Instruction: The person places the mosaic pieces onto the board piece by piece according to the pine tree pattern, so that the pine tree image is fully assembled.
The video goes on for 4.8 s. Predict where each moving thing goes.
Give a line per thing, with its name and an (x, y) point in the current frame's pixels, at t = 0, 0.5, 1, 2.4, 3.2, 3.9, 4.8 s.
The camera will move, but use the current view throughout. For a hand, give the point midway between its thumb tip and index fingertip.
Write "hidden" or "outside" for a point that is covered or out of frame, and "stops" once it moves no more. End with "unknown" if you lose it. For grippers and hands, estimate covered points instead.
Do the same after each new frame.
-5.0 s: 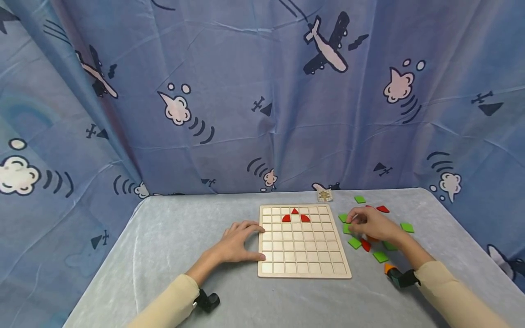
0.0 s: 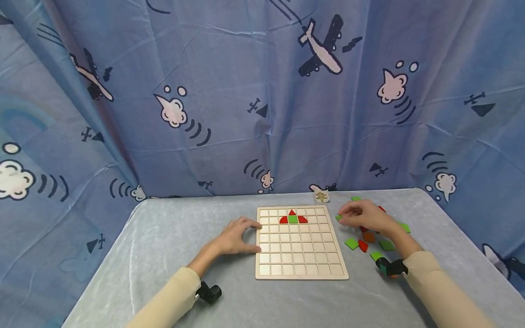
orange square tile: (369, 237) (369, 237) (369, 237) (370, 237) (358, 224) (338, 230) (310, 226)
right hand: (347, 218) (361, 223) (377, 232) (379, 235) (365, 221) (347, 227) (319, 224)

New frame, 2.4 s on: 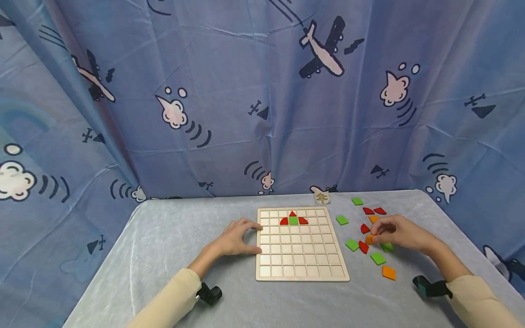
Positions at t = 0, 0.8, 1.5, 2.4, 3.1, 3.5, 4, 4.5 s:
orange square tile: (371, 240) (358, 226) (338, 233) (311, 228) (296, 230) stops
right hand: (380, 238) (366, 224) (347, 229) (319, 226) (305, 226) stops

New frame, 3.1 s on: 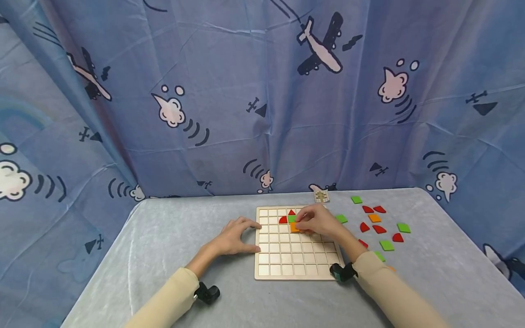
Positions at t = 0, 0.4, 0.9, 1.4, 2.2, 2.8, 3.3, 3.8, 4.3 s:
right hand: (304, 224) (303, 225) (303, 223) (303, 223) (319, 224) (339, 224) (352, 228) (360, 238) (358, 241)

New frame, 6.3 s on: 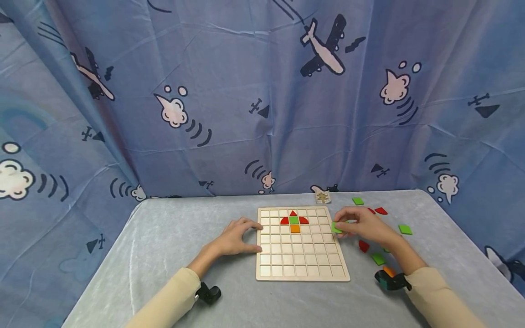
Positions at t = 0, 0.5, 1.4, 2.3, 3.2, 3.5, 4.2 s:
green square tile: (336, 228) (327, 227) (300, 228) (288, 229) stops
right hand: (342, 224) (333, 226) (309, 225) (295, 227) (293, 226) (294, 225) (322, 216)

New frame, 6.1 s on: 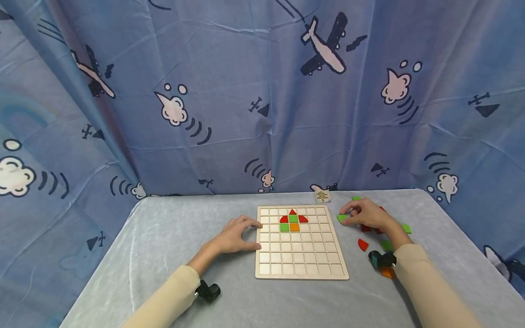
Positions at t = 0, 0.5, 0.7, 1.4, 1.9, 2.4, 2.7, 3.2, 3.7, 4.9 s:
green square tile: (343, 218) (344, 219) (343, 219) (338, 217) (327, 220) (312, 224) (308, 226) stops
right hand: (350, 218) (350, 218) (350, 218) (346, 214) (334, 217) (320, 221) (315, 223) (314, 224) (313, 225) (345, 220)

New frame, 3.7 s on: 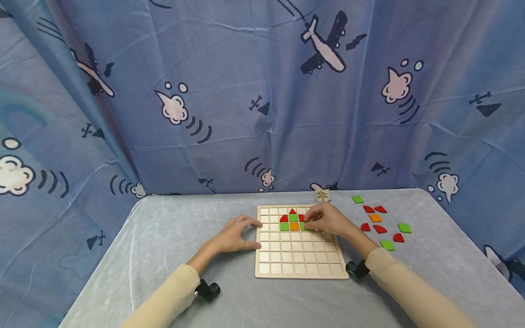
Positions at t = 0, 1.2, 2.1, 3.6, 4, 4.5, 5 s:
red quarter-circle tile: (362, 244) (362, 244) (362, 244) (361, 239) (354, 236) (344, 232) (328, 226)
right hand: (313, 224) (345, 219) (366, 241) (366, 233) (361, 231) (353, 230) (337, 224)

